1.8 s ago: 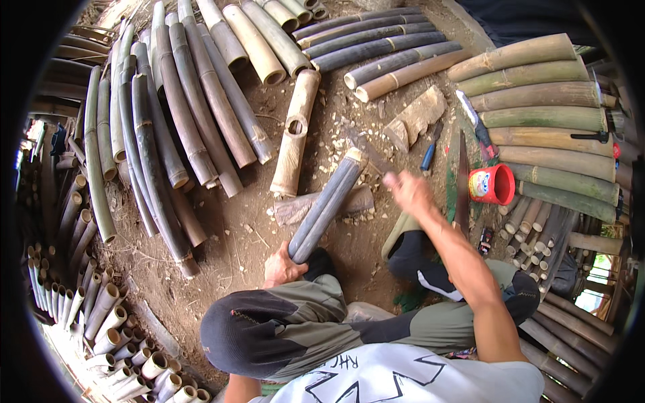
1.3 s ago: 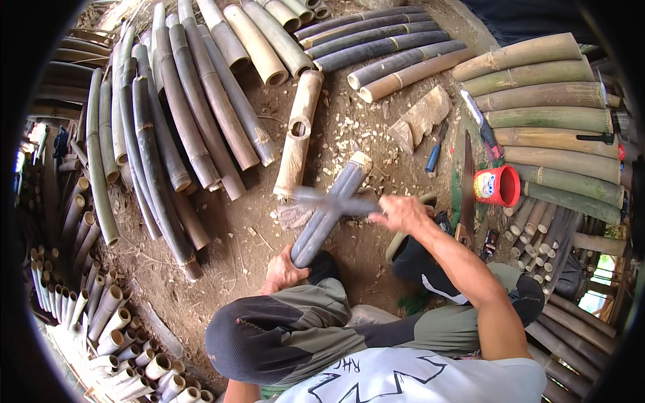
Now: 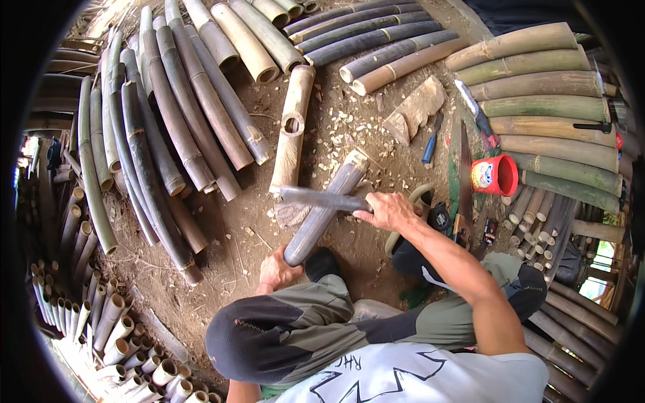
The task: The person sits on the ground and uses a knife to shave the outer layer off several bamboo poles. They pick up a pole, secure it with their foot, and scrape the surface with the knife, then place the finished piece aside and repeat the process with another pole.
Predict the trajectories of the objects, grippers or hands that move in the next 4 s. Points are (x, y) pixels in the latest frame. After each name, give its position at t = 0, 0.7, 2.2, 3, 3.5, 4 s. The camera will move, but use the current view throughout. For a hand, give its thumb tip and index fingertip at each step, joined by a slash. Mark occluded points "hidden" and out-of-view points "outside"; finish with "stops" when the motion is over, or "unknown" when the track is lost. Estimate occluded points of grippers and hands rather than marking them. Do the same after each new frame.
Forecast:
long-bladed knife: (333, 200) (367, 164) (345, 261) (340, 267) (340, 250) (348, 253)
dark gray bamboo pole: (326, 209) (324, 209) (365, 249) (356, 246) (352, 248) (350, 246)
left hand: (301, 265)/(289, 248) (300, 266)/(291, 248) (338, 309)/(371, 304) (323, 302)/(371, 302) stops
right hand: (362, 200)/(379, 198) (369, 187)/(387, 190) (390, 271)/(398, 263) (380, 266)/(389, 260) (381, 252)/(386, 247) (377, 259)/(383, 252)

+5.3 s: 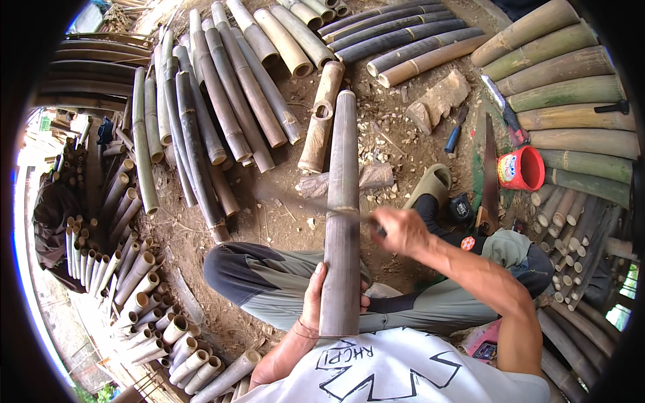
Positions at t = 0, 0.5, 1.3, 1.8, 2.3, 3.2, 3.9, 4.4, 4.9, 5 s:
long-bladed knife: (328, 209) (338, 191) (325, 245) (315, 280) (309, 260) (340, 182) (395, 135) stops
dark gray bamboo pole: (343, 212) (342, 214) (341, 217) (340, 215) (341, 213) (338, 211) (261, 160) (125, 119) (284, 249) (285, 250)
wooden support block: (345, 180) (345, 180) (345, 180) (345, 180) (345, 180) (345, 180) (345, 180) (343, 202) (356, 216) (356, 216)
left hand: (312, 264)/(356, 271) (315, 263)/(361, 270) (315, 265)/(360, 269) (315, 263)/(355, 271) (311, 262)/(355, 267) (306, 263)/(351, 267) (256, 205)/(252, 181) (103, 93)/(130, 80) (308, 254)/(309, 227) (314, 252)/(316, 226)
right hand: (374, 228)/(377, 219) (374, 226)/(383, 221) (375, 234)/(381, 228) (370, 251)/(374, 245) (364, 242)/(369, 235) (368, 228)/(374, 219) (395, 163)/(409, 145) (370, 236)/(387, 206) (407, 171)/(416, 147) (408, 169)/(415, 143)

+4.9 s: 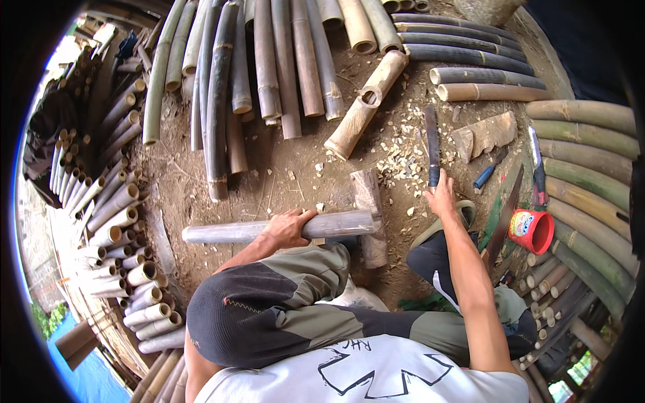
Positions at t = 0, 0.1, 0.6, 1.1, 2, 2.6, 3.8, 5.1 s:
long-bladed knife: (433, 156) (434, 155) (393, 203) (356, 213) (366, 205) (376, 215) (377, 212) (363, 211)
left hand: (306, 241)/(315, 214) (312, 241)/(322, 214) (305, 238)/(310, 212) (308, 239)/(309, 221) (307, 235)/(309, 217) (307, 236)/(310, 217) (309, 235)/(312, 208) (298, 225)/(300, 209)
right hand: (428, 189)/(445, 168) (431, 187)/(446, 165) (411, 240)/(416, 226) (386, 237)/(393, 227) (389, 230)/(397, 221) (391, 231)/(397, 222) (398, 233)/(406, 226) (388, 237)/(396, 226)

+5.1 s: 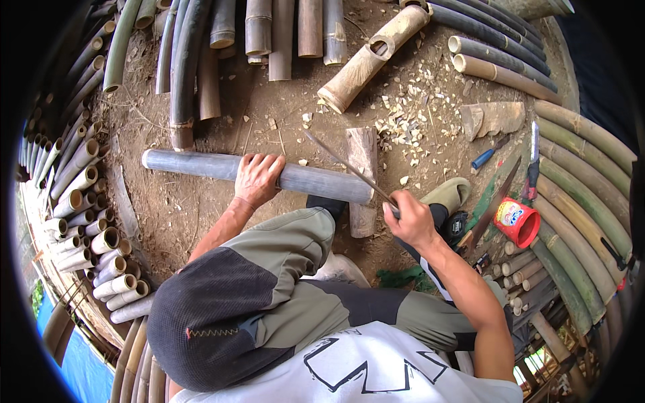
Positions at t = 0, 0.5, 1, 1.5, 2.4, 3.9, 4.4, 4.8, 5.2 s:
long-bladed knife: (361, 176) (374, 178) (365, 159) (369, 177) (368, 165) (367, 155) (367, 177) (375, 178) (377, 173)

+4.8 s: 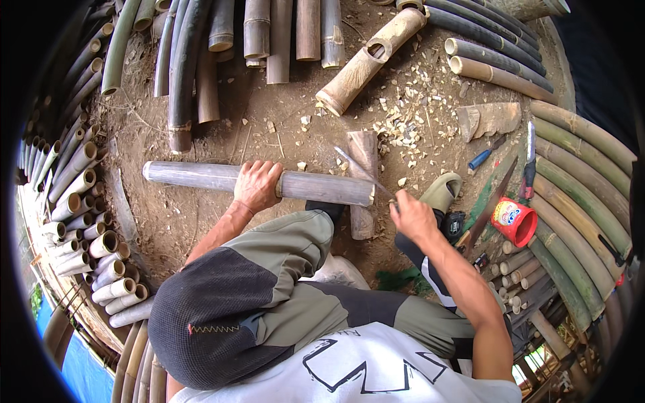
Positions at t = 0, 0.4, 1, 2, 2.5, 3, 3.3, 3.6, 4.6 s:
long-bladed knife: (373, 180) (375, 176) (392, 193) (419, 126) (423, 142) (502, 32) (531, 51) (526, 106) (506, 136)
dark gray bamboo pole: (260, 181) (260, 180) (257, 178) (199, 192) (105, 168) (115, 165) stops
dark brown ringed bamboo pole: (182, 61) (182, 61) (182, 61) (182, 61) (182, 61) (182, 61) (182, 61) (182, 61) (197, 64)
left hand: (275, 189)/(277, 171) (276, 186)/(279, 170) (275, 184)/(277, 168) (207, 194)/(201, 196) (116, 184)/(102, 184) (151, 140)/(160, 150) (108, 122)/(122, 132) (109, 74)/(115, 78) (183, 138)/(207, 133)
right hand: (388, 203)/(396, 195) (388, 204)/(396, 196) (389, 205)/(398, 197) (421, 181)/(426, 183) (424, 191)/(430, 193) (493, 61)/(494, 69) (526, 77)/(526, 81) (527, 138)/(528, 142) (501, 177)/(499, 177)

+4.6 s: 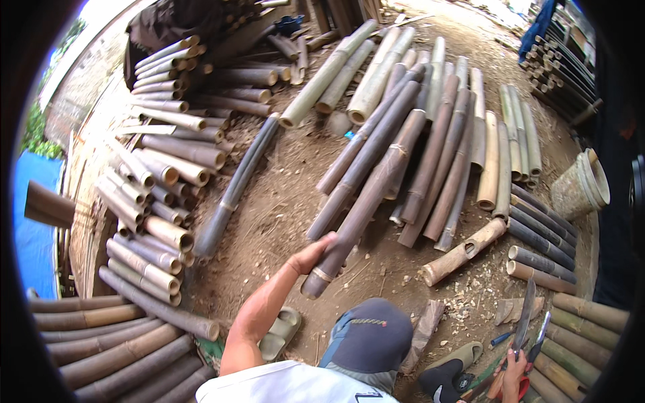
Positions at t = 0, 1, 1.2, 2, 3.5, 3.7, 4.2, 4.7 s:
long-bladed knife: (524, 322) (504, 338) (501, 334) (503, 339) (493, 349) (475, 348) (435, 338) (422, 332)
dark brown ringed bamboo pole: (370, 199) (281, 198) (286, 201) (264, 198) stops
gray-purple bamboo pole: (367, 159) (367, 159) (367, 159) (367, 159) (345, 295) (355, 294) (363, 290) (366, 291)
left hand: (336, 244)/(346, 250) (271, 279)/(250, 266) (282, 277)/(269, 267) (282, 232)/(267, 220) (276, 253)/(290, 242) (319, 285)/(335, 266) (362, 309)/(380, 299) (367, 313)/(373, 301)
right hand: (511, 349)/(510, 350) (492, 362)/(495, 363) (491, 356)/(492, 359) (492, 362)/(492, 365) (479, 369)/(478, 369) (462, 374)/(466, 371) (433, 365)/(441, 359) (428, 358)/(435, 354)

